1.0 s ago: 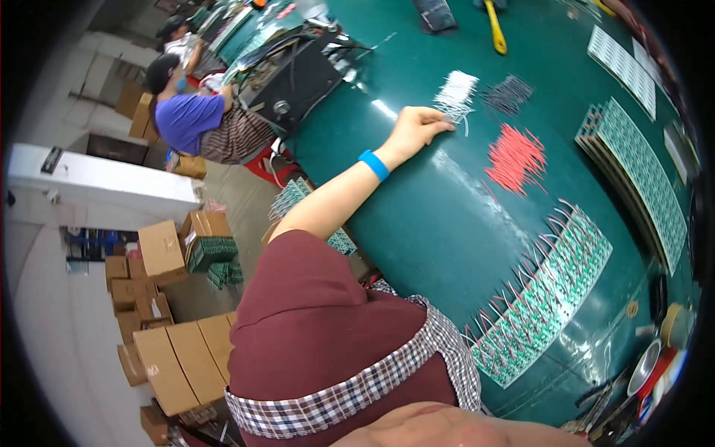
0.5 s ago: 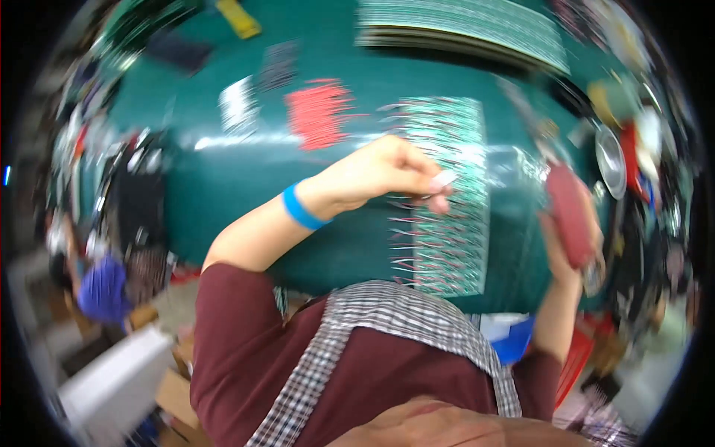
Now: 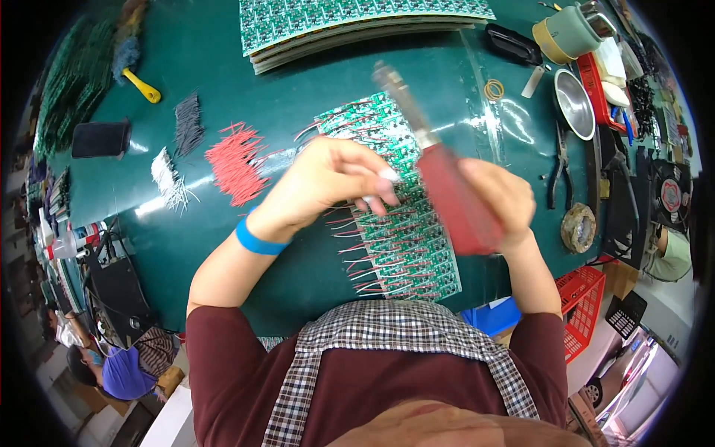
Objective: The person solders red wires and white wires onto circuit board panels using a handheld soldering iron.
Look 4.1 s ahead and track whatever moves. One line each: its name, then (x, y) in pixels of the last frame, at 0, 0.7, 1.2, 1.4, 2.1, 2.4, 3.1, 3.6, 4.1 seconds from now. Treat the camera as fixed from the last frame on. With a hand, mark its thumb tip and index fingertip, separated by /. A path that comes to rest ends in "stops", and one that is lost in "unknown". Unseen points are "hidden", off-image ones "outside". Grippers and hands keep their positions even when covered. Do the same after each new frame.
red soldering gun: (445, 179) (489, 149) (476, 142) (474, 141) (493, 145) (487, 154) (478, 158) (499, 161) (486, 172)
left hand: (380, 180)/(389, 175) (352, 120)/(365, 103) (354, 121)/(361, 109) (353, 121)/(361, 109) (354, 122)/(359, 111) (355, 123)/(364, 112) (357, 140)/(370, 121) (360, 135)/(365, 123) (363, 149)/(370, 137)
right hand: (461, 203)/(465, 162) (485, 190)/(484, 155) (476, 181)/(473, 151) (473, 180)/(470, 157) (495, 185)/(491, 151) (489, 194)/(483, 162) (477, 199)/(473, 172) (502, 202)/(497, 167) (488, 214)/(480, 189)

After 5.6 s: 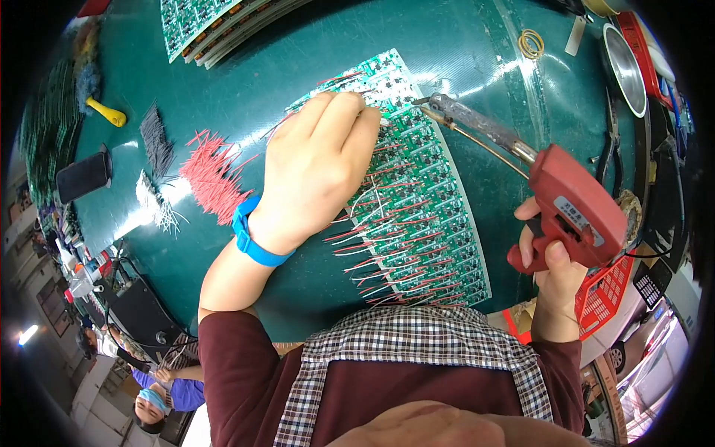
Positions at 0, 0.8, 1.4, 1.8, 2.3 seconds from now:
red soldering gun: (554, 181) (538, 198) (539, 197) (559, 200) (560, 208)
left hand: (362, 137)/(369, 118) (364, 160)/(387, 135) (370, 161)/(387, 136) (370, 159)/(389, 134) (381, 165)/(404, 147)
right hand: (555, 246)/(544, 184) (532, 260)/(523, 210) (528, 263)/(521, 211) (553, 264)/(543, 201) (556, 268)/(545, 207)

